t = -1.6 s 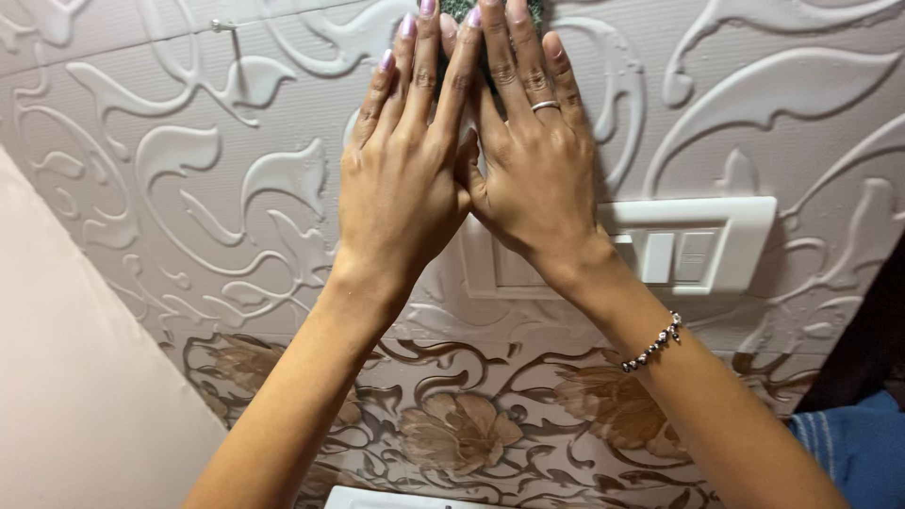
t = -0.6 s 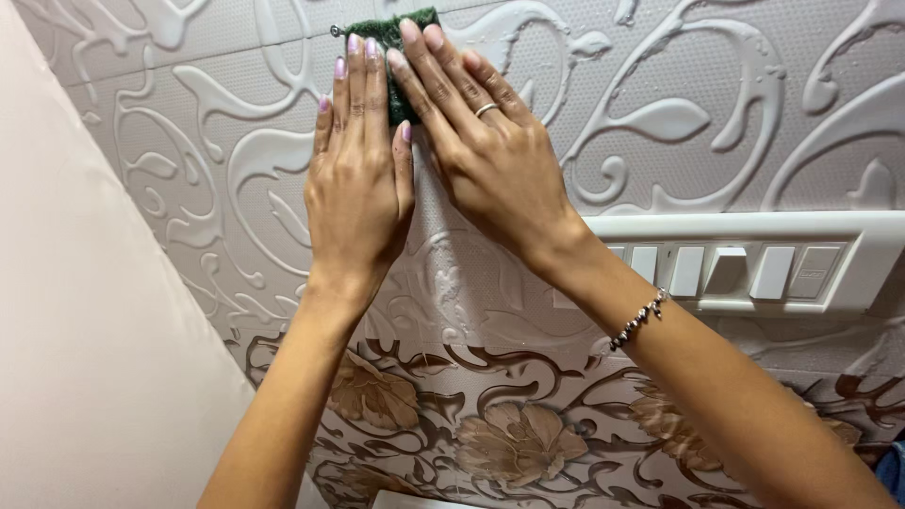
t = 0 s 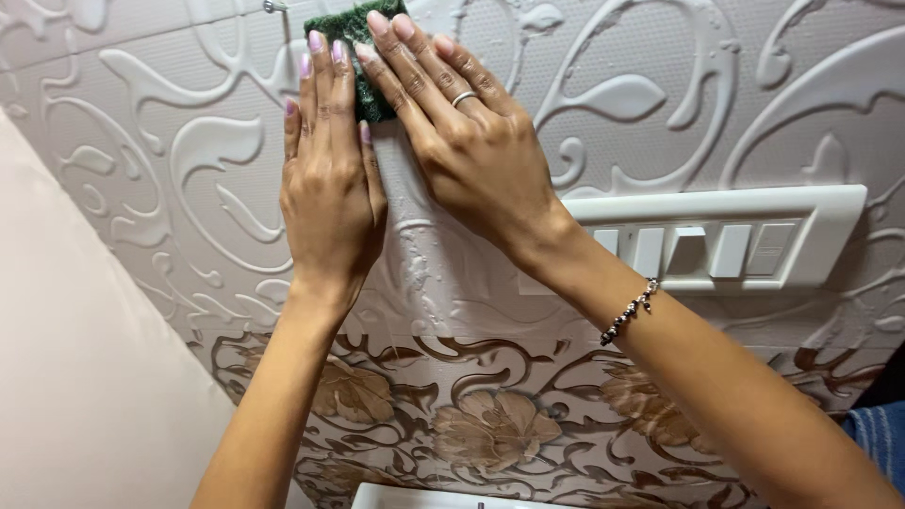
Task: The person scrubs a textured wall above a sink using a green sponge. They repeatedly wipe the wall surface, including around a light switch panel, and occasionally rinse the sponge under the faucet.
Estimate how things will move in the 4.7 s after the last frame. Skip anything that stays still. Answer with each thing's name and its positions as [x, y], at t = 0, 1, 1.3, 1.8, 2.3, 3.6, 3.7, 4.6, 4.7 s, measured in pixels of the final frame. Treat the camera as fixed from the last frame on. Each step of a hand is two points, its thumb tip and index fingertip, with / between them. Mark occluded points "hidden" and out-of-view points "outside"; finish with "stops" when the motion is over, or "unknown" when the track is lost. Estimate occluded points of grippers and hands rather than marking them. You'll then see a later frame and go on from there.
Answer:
green scouring sponge: [362, 61] outside outside outside outside [863, 295] [886, 294] [829, 102] [774, 103]
left hand: [359, 124]/[335, 50] [761, 75]/outside outside outside outside [807, 399]/[866, 303] [817, 407]/[893, 307] [663, 205]/[833, 93] [621, 207]/[776, 94]
right hand: [410, 109]/[370, 42] [782, 65]/outside outside outside outside [899, 362]/[888, 305] outside/[899, 304] [795, 215]/[805, 109] [751, 216]/[755, 110]

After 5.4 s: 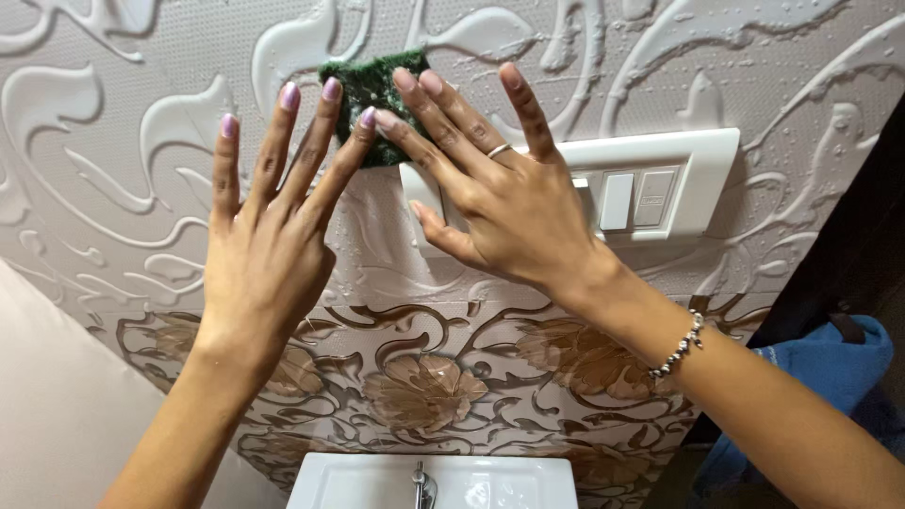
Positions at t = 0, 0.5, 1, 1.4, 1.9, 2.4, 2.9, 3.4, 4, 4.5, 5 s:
green scouring sponge: [378, 109] [462, 116] [723, 77] [765, 78] [503, 114] [372, 137] [370, 239] [466, 288] [713, 273] [768, 217] [792, 107]
left hand: [287, 215]/[373, 109] [326, 175]/[464, 138] [558, 152]/[733, 107] [633, 150]/[768, 111] [373, 166]/[507, 141] [262, 217]/[375, 165] [371, 356]/[385, 279] [429, 380]/[454, 306] [626, 356]/[696, 295] [715, 328]/[714, 256] [745, 237]/[765, 149]
right hand: [404, 207]/[373, 116] [517, 211]/[489, 144] [784, 201]/[739, 114] [820, 219]/[778, 135] [567, 213]/[538, 155] [407, 228]/[393, 170] [402, 284]/[395, 269] [495, 345]/[487, 306] [704, 325]/[728, 300] [766, 285]/[760, 250] [793, 198]/[772, 174]

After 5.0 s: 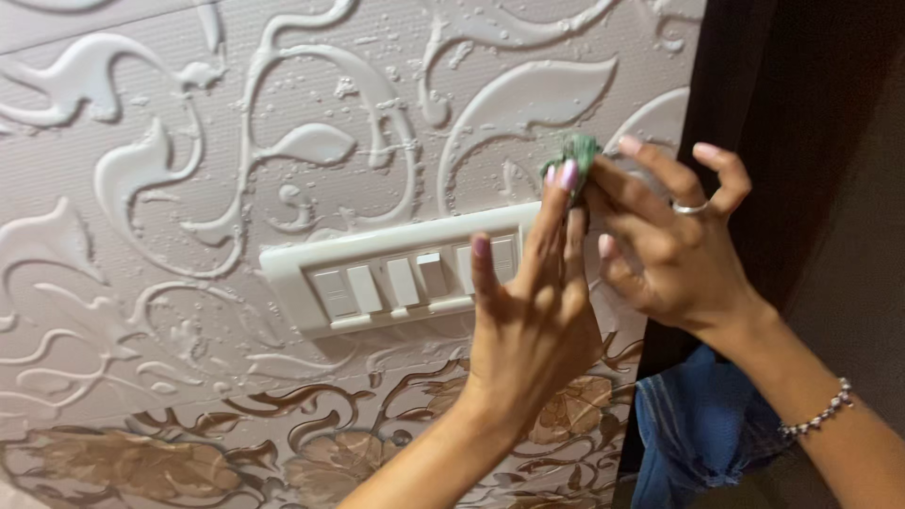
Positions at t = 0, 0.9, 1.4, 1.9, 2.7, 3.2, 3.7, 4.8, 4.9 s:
green scouring sponge: [574, 167] [195, 225] outside outside [12, 195] [147, 333] [158, 366] [18, 324] [80, 372]
left hand: [562, 268]/[559, 199] [212, 321]/[195, 256] [21, 256]/outside [9, 236]/outside [38, 259]/outside [136, 415]/[145, 347] [161, 458]/[142, 384] [25, 426]/[7, 347] [71, 463]/[61, 393]
right hand: [591, 234]/[586, 216] [261, 310]/[250, 248] outside outside [44, 243]/outside [179, 390]/[122, 343] [193, 413]/[135, 380] [48, 387]/outside [102, 429]/[43, 386]

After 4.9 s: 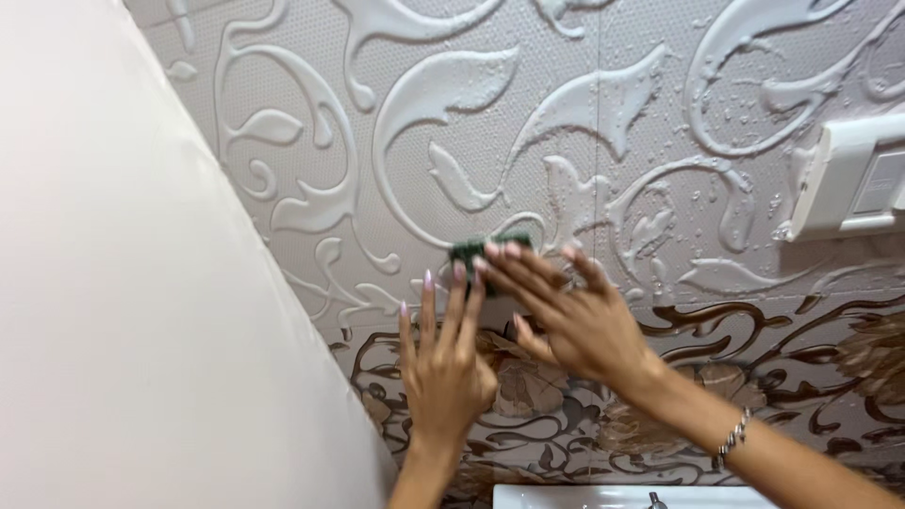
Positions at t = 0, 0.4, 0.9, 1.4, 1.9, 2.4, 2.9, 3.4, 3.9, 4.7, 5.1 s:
green scouring sponge: [489, 260] [481, 262] [378, 55] [244, 23] [153, 95] [248, 216] [313, 307] [407, 355] [397, 292] [321, 186] [264, 71]
left hand: [452, 354]/[472, 279] [459, 356]/[462, 278] [336, 195]/[352, 69] [270, 165]/[226, 40] [236, 179]/[146, 119] [316, 276]/[246, 236] [366, 391]/[317, 330] [398, 376]/[389, 349] [423, 338]/[381, 295] [340, 244]/[318, 185] [285, 135]/[267, 61]
right hand: [510, 320]/[484, 264] [505, 319]/[475, 266] [409, 128]/[357, 33] [288, 108]/outside [213, 163]/[149, 93] [294, 276]/[244, 220] [363, 347]/[311, 315] [421, 341]/[400, 329] [419, 292]/[412, 275] [367, 244]/[329, 177] [328, 142]/[279, 52]

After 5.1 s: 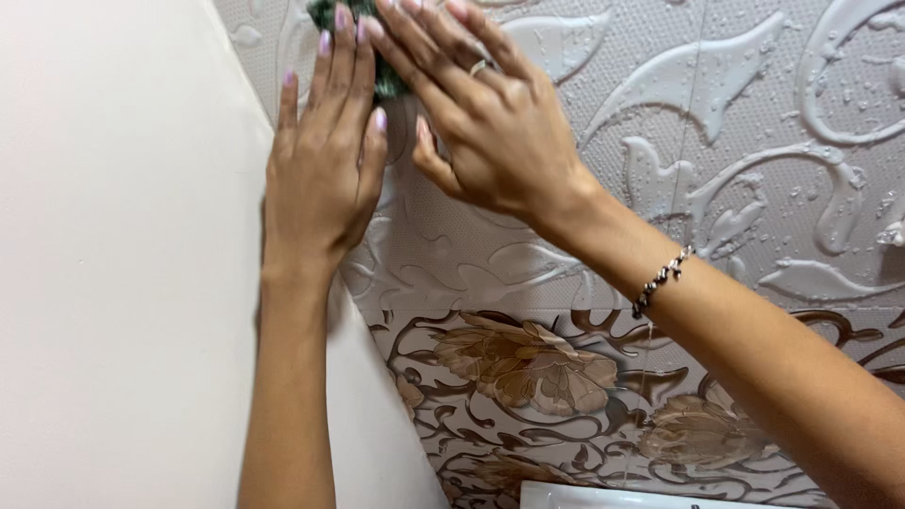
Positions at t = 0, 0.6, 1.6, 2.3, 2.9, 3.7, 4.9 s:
green scouring sponge: [362, 42] [480, 248] [493, 289] [572, 315] [497, 303] [307, 132] [413, 222]
left hand: [374, 114]/[363, 32] [476, 302]/[473, 247] [485, 323]/[490, 290] [565, 370]/[527, 331] [555, 359]/[512, 304] [421, 180]/[317, 116] [499, 285]/[434, 217]
right hand: [420, 124]/[382, 22] [524, 303]/[494, 248] [542, 320]/[509, 298] [603, 317]/[594, 293] [575, 333]/[566, 299] [520, 339]/[505, 305] [553, 334]/[543, 306]

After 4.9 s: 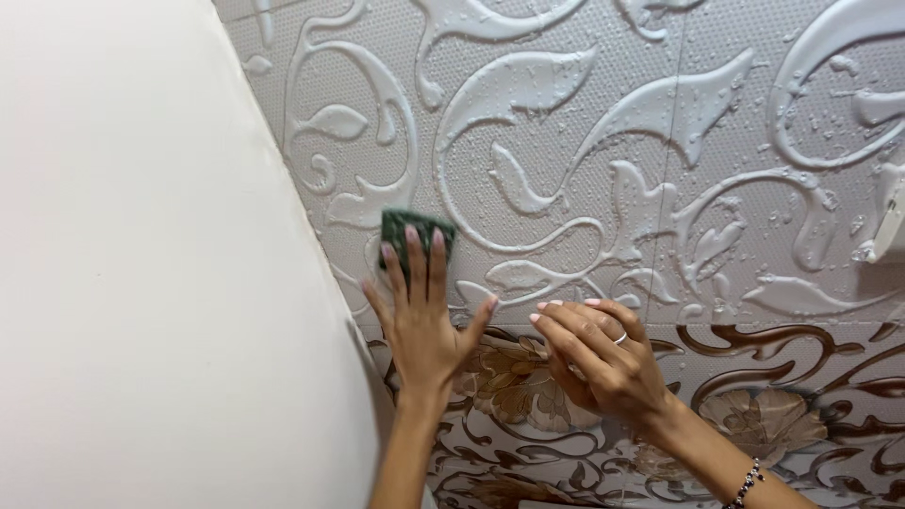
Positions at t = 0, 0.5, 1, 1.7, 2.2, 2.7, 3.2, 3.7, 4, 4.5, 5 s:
green scouring sponge: [416, 243] [293, 63] [506, 4] [544, 143] [383, 254] [598, 291] [378, 301] [571, 320] [724, 315] [900, 324] outside
left hand: [496, 301]/[435, 238] [388, 110]/[304, 40] [660, 87]/outside [617, 237]/[559, 152] [477, 287]/[393, 242] [652, 360]/[630, 292] [437, 343]/[387, 293] [628, 377]/[592, 316] [781, 392]/[757, 316] [877, 376]/outside outside
right hand: [547, 348]/[536, 322] [579, 348]/[570, 327] [601, 347]/[594, 333] [620, 354]/[621, 335] [616, 373]/[617, 351] [706, 383]/[706, 363] [688, 401]/[688, 381] [769, 415]/[769, 404] [856, 419]/[853, 408] outside outside

